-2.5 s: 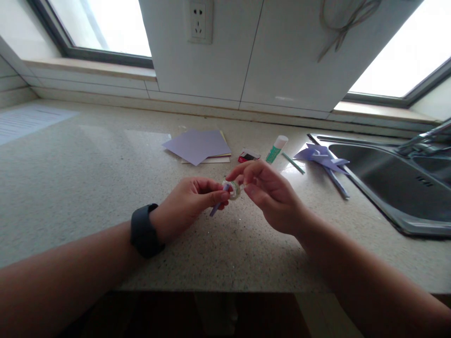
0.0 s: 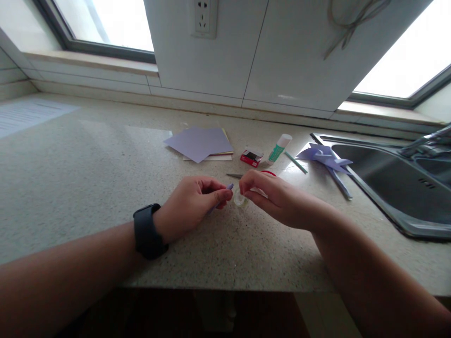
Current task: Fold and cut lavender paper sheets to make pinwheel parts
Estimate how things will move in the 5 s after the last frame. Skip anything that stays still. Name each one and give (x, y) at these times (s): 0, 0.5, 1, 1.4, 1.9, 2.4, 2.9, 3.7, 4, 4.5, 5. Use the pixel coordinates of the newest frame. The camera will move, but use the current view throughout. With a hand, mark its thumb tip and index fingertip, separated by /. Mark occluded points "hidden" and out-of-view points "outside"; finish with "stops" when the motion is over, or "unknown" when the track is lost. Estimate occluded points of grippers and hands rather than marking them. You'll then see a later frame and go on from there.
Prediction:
rolled lavender paper tube: (222, 198) (222, 200) (221, 196) (222, 196) (225, 196) (229, 201) (231, 203) (233, 206) (231, 196) (229, 190) (230, 190)
clear tape roll: (240, 198) (239, 206) (237, 199) (237, 204) (242, 206) (237, 213) (237, 217) (242, 217) (241, 205) (242, 195) (243, 190)
left hand: (235, 193)/(230, 202) (236, 196)/(230, 202) (235, 192)/(230, 196) (236, 192)/(231, 196) (236, 195)/(232, 199) (239, 205)/(238, 209) (238, 206)/(238, 208) (244, 210)/(240, 209) (241, 200)/(238, 203) (238, 195)/(232, 196) (237, 194)/(236, 198)
right hand: (246, 196)/(246, 196) (249, 195)/(250, 195) (251, 187)/(251, 188) (246, 184)/(247, 186) (248, 196)/(248, 195) (243, 201)/(245, 202) (240, 202)/(243, 201) (239, 200)/(242, 198) (237, 195)/(238, 198) (236, 210)/(236, 187) (240, 197)/(233, 187)

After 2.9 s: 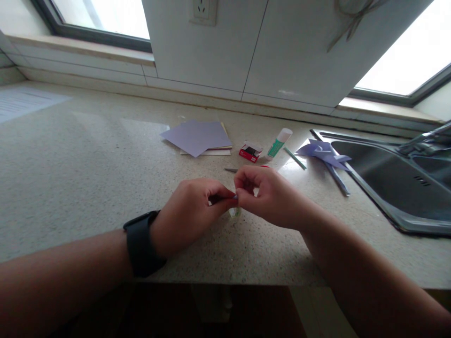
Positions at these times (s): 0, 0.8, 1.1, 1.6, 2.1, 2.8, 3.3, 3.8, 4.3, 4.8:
rolled lavender paper tube: (229, 198) (230, 200) (229, 191) (227, 185) (228, 184) (229, 193) (234, 184) (240, 195) (237, 201) (240, 185)
clear tape roll: (235, 211) (240, 212) (239, 199) (240, 190) (241, 184) (243, 182) (243, 177) (244, 186) (244, 182) (244, 178)
left hand: (236, 201)/(236, 203) (242, 205)/(238, 204) (239, 195)/(235, 198) (236, 189)/(230, 190) (235, 188)/(234, 193) (237, 184)/(240, 204) (234, 188)/(236, 197) (238, 189)/(242, 209) (240, 191)/(243, 213) (237, 189)/(236, 205)
right hand: (238, 196)/(241, 196) (237, 194)/(240, 193) (235, 190)/(236, 193) (233, 204)/(234, 182) (238, 191)/(231, 181) (237, 190)/(234, 187) (239, 185)/(233, 179) (250, 200)/(233, 185) (247, 199)/(235, 195) (245, 187)/(234, 182)

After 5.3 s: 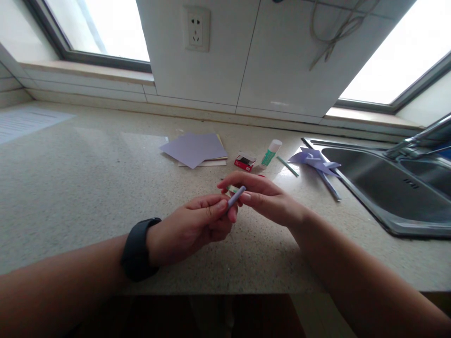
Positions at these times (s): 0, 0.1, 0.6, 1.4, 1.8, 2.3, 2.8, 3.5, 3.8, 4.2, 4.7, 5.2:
rolled lavender paper tube: (235, 198) (234, 201) (230, 202) (239, 209) (230, 191) (240, 211) (236, 195) (238, 209) (233, 187) (223, 193) (218, 195) (220, 187)
clear tape roll: (233, 190) (232, 192) hidden hidden hidden (241, 200) (233, 192) (229, 196) (229, 194) (228, 193) (228, 192) (223, 200)
left hand: (232, 201)/(234, 221) (231, 204)/(234, 223) (228, 198)/(233, 213) (235, 212)/(243, 239) (232, 200)/(230, 205) (237, 209)/(238, 229) (235, 204)/(234, 215) (236, 208)/(236, 230) (233, 198)/(231, 199) (229, 200)/(228, 191) (225, 193)/(227, 192) (221, 191)/(224, 189)
right hand: (240, 198)/(220, 188) (238, 199)/(219, 187) (237, 195)/(227, 200) (244, 213)/(228, 208) (229, 191)/(227, 192) (249, 224)/(228, 205) (230, 204)/(225, 194) (246, 208)/(232, 213) (229, 194)/(225, 196) (220, 198)/(219, 189) (222, 199)/(225, 193) (254, 176)/(253, 176)

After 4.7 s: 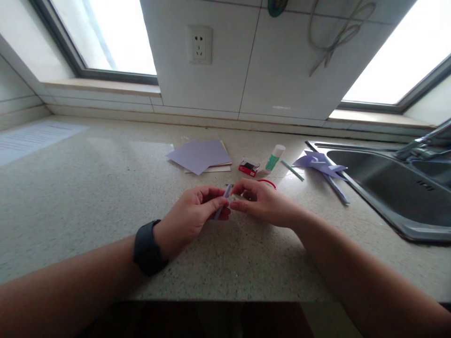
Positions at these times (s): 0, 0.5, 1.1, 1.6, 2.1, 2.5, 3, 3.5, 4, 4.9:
rolled lavender paper tube: (223, 201) (226, 193) (222, 189) (221, 182) (223, 187) (221, 188) (210, 170) (209, 185) (206, 183) (206, 178)
clear tape roll: (233, 198) (228, 207) (221, 201) (221, 195) (224, 201) (220, 200) (225, 195) (226, 194) (223, 212) (245, 182)
red-handled scissors: (259, 185) (255, 190) (266, 190) (265, 196) (256, 200) (257, 200) (259, 196) (260, 196) (259, 189) (260, 195)
left hand: (231, 199)/(233, 198) (226, 197)/(229, 195) (220, 190)/(225, 189) (218, 185)/(222, 183) (220, 188)/(225, 187) (219, 188)/(224, 188) (209, 173)/(215, 172) (233, 206)/(224, 185) (228, 193)/(222, 188) (211, 188)/(219, 181)
right hand: (227, 205)/(231, 198) (258, 181)/(257, 182) (275, 204)/(270, 197) (264, 212)/(268, 198) (257, 209)/(264, 203) (260, 205)/(268, 205) (265, 203)/(269, 201) (261, 205)/(269, 202) (262, 198)/(269, 193) (243, 192)/(238, 177)

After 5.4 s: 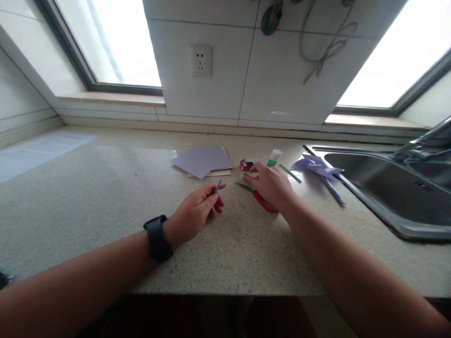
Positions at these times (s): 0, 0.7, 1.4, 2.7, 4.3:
rolled lavender paper tube: (216, 189) (228, 195) (234, 201) (236, 201) (239, 192)
left hand: (220, 195)/(227, 186) (229, 199)/(233, 185) (230, 199)/(237, 190) (226, 199)/(227, 213) unknown
right hand: (245, 176)/(250, 173) (225, 194)/(226, 196) (231, 198)/(229, 198) (233, 200)/(231, 202) (232, 186)/(232, 183)

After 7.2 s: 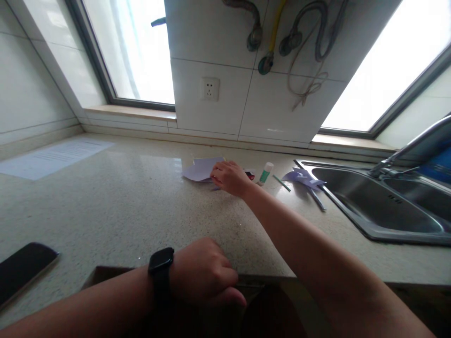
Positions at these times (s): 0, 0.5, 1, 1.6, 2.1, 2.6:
lavender paper sheet: (204, 170) (223, 218) (240, 235) (243, 235) (240, 227) (239, 224)
left hand: (244, 309)/(220, 289) outside/(252, 336) (245, 336)/(234, 313) (243, 275)/(242, 237) (235, 259)/(237, 234) (233, 258)/(240, 235)
right hand: (213, 178)/(213, 178) (253, 234)/(245, 238) (269, 263)/(259, 263) (257, 230)/(251, 222) (244, 213)/(240, 211) (242, 212)/(239, 210)

